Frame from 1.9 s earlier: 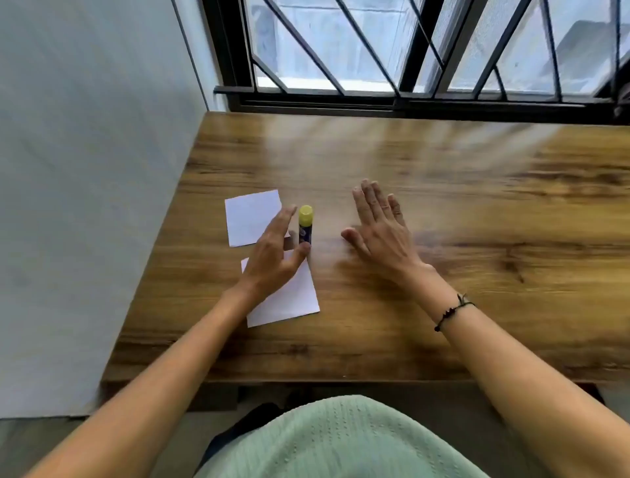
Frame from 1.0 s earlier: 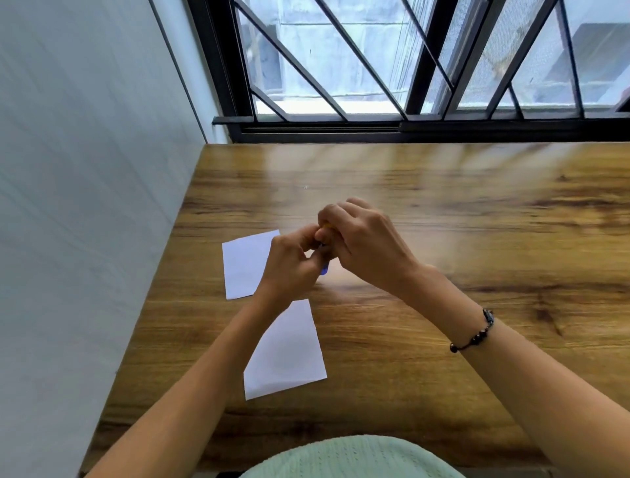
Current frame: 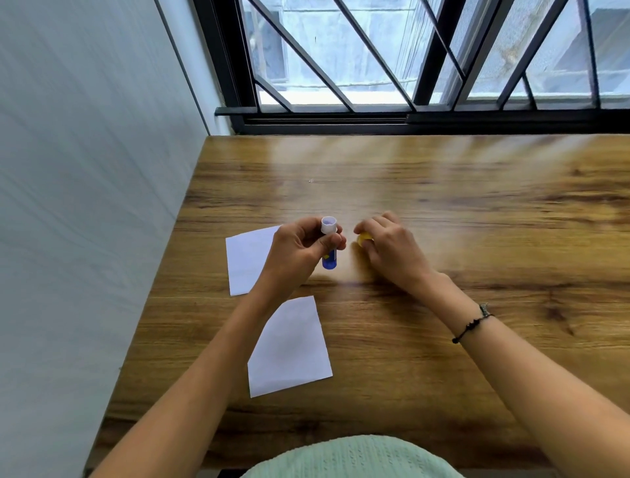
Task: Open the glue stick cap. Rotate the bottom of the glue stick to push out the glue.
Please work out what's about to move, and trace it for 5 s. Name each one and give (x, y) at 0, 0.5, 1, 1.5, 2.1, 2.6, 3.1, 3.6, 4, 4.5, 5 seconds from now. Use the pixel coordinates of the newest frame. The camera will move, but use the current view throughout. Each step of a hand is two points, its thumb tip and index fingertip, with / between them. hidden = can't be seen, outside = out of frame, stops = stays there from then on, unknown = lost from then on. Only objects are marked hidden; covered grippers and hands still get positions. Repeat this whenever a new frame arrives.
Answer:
blue glue stick: (329, 243) (335, 232) (331, 237) (334, 237) (328, 242) (323, 242) (324, 243) (325, 243) (328, 246) stops
left hand: (339, 236)/(342, 228) (342, 215)/(345, 209) (335, 218)/(337, 217) (338, 216)/(342, 216) (331, 224)/(335, 222) (327, 223)/(331, 222) (326, 225)/(330, 223) (328, 225)/(332, 223) (333, 227)/(336, 225) (334, 225)/(338, 226) (336, 223)/(339, 225)
right hand: (367, 239)/(359, 230) (330, 258)/(339, 238) (342, 248)/(327, 247) (347, 250)/(324, 257) (334, 259)/(322, 253) (331, 259)/(318, 253) (334, 259)/(317, 256) (333, 260)/(316, 260) (333, 265)/(316, 263) (336, 261)/(317, 265) (339, 258)/(316, 265)

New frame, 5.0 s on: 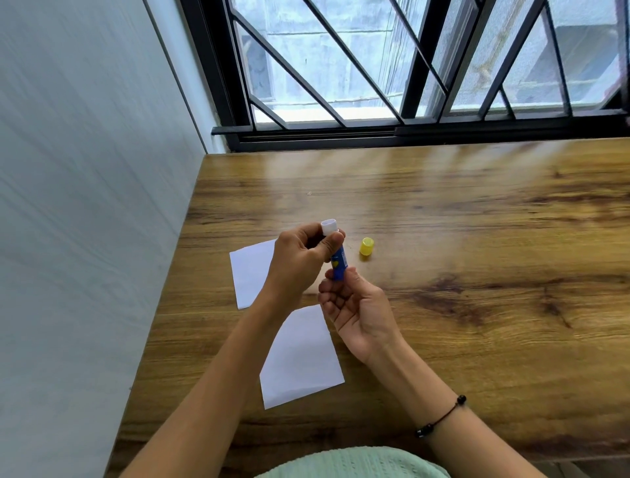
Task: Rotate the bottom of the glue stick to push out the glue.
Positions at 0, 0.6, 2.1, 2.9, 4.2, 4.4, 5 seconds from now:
blue glue stick: (336, 250) (335, 250) (332, 255) (331, 256) (329, 257) (330, 256) (320, 256)
left hand: (340, 231)/(343, 233) (340, 232)/(343, 233) (335, 235)/(338, 234) (337, 239)/(339, 235) (333, 238)/(334, 235) (333, 238)/(333, 235) (323, 237)/(326, 241)
right hand: (343, 266)/(322, 273) (339, 269)/(322, 268) (341, 271)/(319, 275) (337, 277)/(319, 274) (331, 279)/(320, 270) (338, 277)/(316, 277) (329, 278)/(316, 267)

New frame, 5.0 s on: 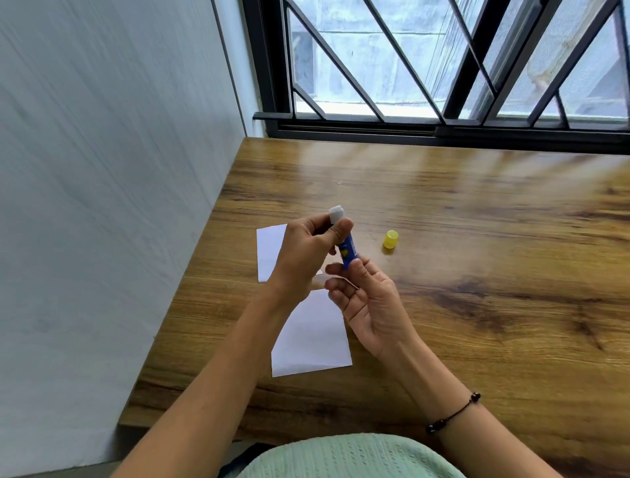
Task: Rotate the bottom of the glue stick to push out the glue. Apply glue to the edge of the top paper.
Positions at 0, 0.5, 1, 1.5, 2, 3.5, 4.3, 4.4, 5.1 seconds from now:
blue glue stick: (344, 239) (355, 210) (341, 196) (325, 201) (316, 202) (326, 223) (347, 236) (351, 231) (341, 208)
white paper square: (285, 252) (285, 252) (289, 249) (301, 254) (301, 254) (299, 249) (301, 247) (302, 248) (309, 259)
left hand: (349, 220)/(351, 226) (335, 248)/(333, 243) (307, 254)/(300, 226) (319, 254)/(307, 228) (314, 257)/(307, 226) (312, 249)/(304, 220) (313, 245)/(299, 223) (315, 240)/(299, 229) (324, 247)/(315, 238)
right hand: (350, 260)/(338, 250) (352, 204)/(350, 212) (336, 189)/(337, 196) (318, 207)/(325, 198) (311, 210)/(316, 197) (323, 230)/(326, 211) (342, 246)/(345, 230) (345, 240)/(349, 227) (334, 215)/(340, 202)

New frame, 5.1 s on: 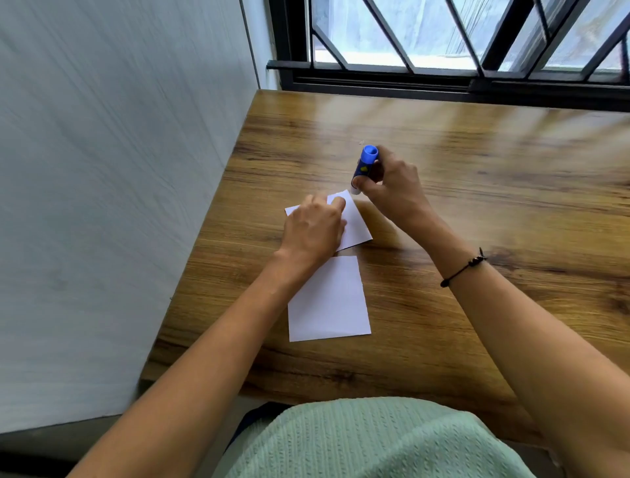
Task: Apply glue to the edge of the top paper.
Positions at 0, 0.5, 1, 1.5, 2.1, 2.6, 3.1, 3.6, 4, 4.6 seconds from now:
blue glue stick: (364, 169) (351, 170) (356, 183) (369, 205) (378, 201) (381, 182) (362, 165) (358, 166) (366, 184) (389, 214)
left hand: (344, 212)/(335, 202) (344, 219)/(338, 206) (344, 218)/(338, 206) (339, 211)/(330, 204) (320, 210)/(331, 194) (333, 213)/(321, 202) (346, 214)/(341, 197) (347, 215)/(344, 191) (346, 214)/(343, 191) (349, 205)/(334, 198)
right hand: (357, 177)/(364, 163) (347, 178)/(351, 157) (353, 191)/(356, 175) (365, 216)/(367, 199) (370, 213)/(374, 197) (372, 191)/(378, 179) (355, 173)/(362, 156) (354, 176)/(358, 157) (362, 193)/(366, 176) (382, 225)/(386, 208)

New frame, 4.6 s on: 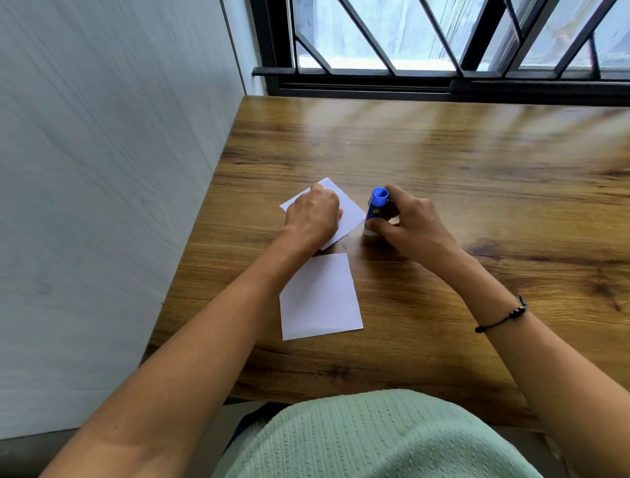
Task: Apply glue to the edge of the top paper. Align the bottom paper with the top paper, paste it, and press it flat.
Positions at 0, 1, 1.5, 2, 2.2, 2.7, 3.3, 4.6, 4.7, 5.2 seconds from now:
blue glue stick: (376, 210) (362, 167) (356, 167) (364, 186) (370, 196) (390, 220) (408, 217) stops
white paper square: (324, 214) (333, 219) (333, 219) (334, 219) (334, 219) (332, 219) (333, 221) (333, 226) stops
white paper square: (319, 296) (319, 296) (319, 296) (319, 296) (319, 296) (319, 296) (319, 296) (319, 296) (319, 296) (324, 315)
left hand: (337, 204)/(322, 198) (343, 205)/(340, 199) (346, 208)/(341, 200) (345, 209)/(339, 199) (345, 210)/(339, 199) (344, 210)/(339, 198) (340, 213)/(336, 208) (340, 221)/(337, 222) stops
right hand: (369, 221)/(373, 205) (357, 175)/(361, 167) (351, 176)/(355, 163) (360, 194)/(364, 182) (365, 205)/(369, 191) (382, 227)/(392, 202) (415, 204)/(422, 211) (361, 267)/(368, 262) (330, 273)/(348, 256) (328, 298)/(336, 273)

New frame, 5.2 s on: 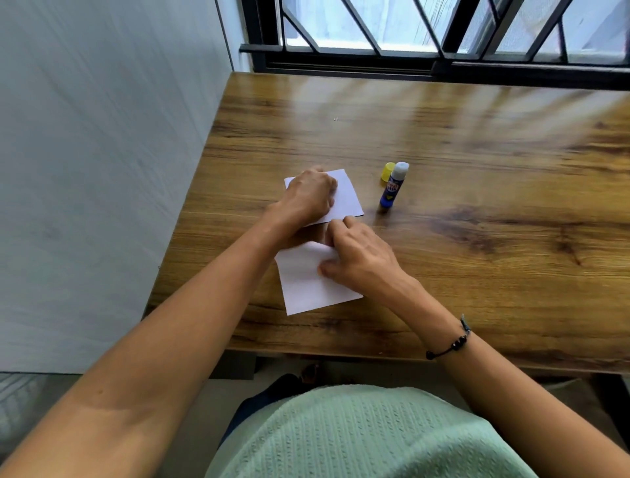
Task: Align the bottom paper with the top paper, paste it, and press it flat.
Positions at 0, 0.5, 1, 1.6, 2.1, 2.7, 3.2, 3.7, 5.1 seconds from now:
white paper square: (324, 198) (310, 226) (302, 240) (302, 240) (302, 240) (302, 240) (302, 240) (302, 240) hidden
white paper square: (317, 277) (364, 238) (350, 219) (317, 224) (309, 231) (308, 231) (308, 233) (307, 235) (302, 239)
left hand: (329, 193)/(331, 190) (316, 219)/(319, 217) (288, 195)/(302, 213) (277, 205)/(288, 198) (256, 214)/(260, 198) (266, 223)/(267, 199) (265, 225)/(268, 202) (274, 231)/(269, 207) (273, 256)/(272, 205)
right hand: (321, 260)/(328, 237) (373, 234)/(381, 204) (357, 220)/(368, 203) (339, 211)/(338, 224) (333, 214)/(332, 227) (331, 213)/(330, 225) (330, 214)/(328, 225) (330, 214)/(330, 225) (271, 250)/(279, 204)

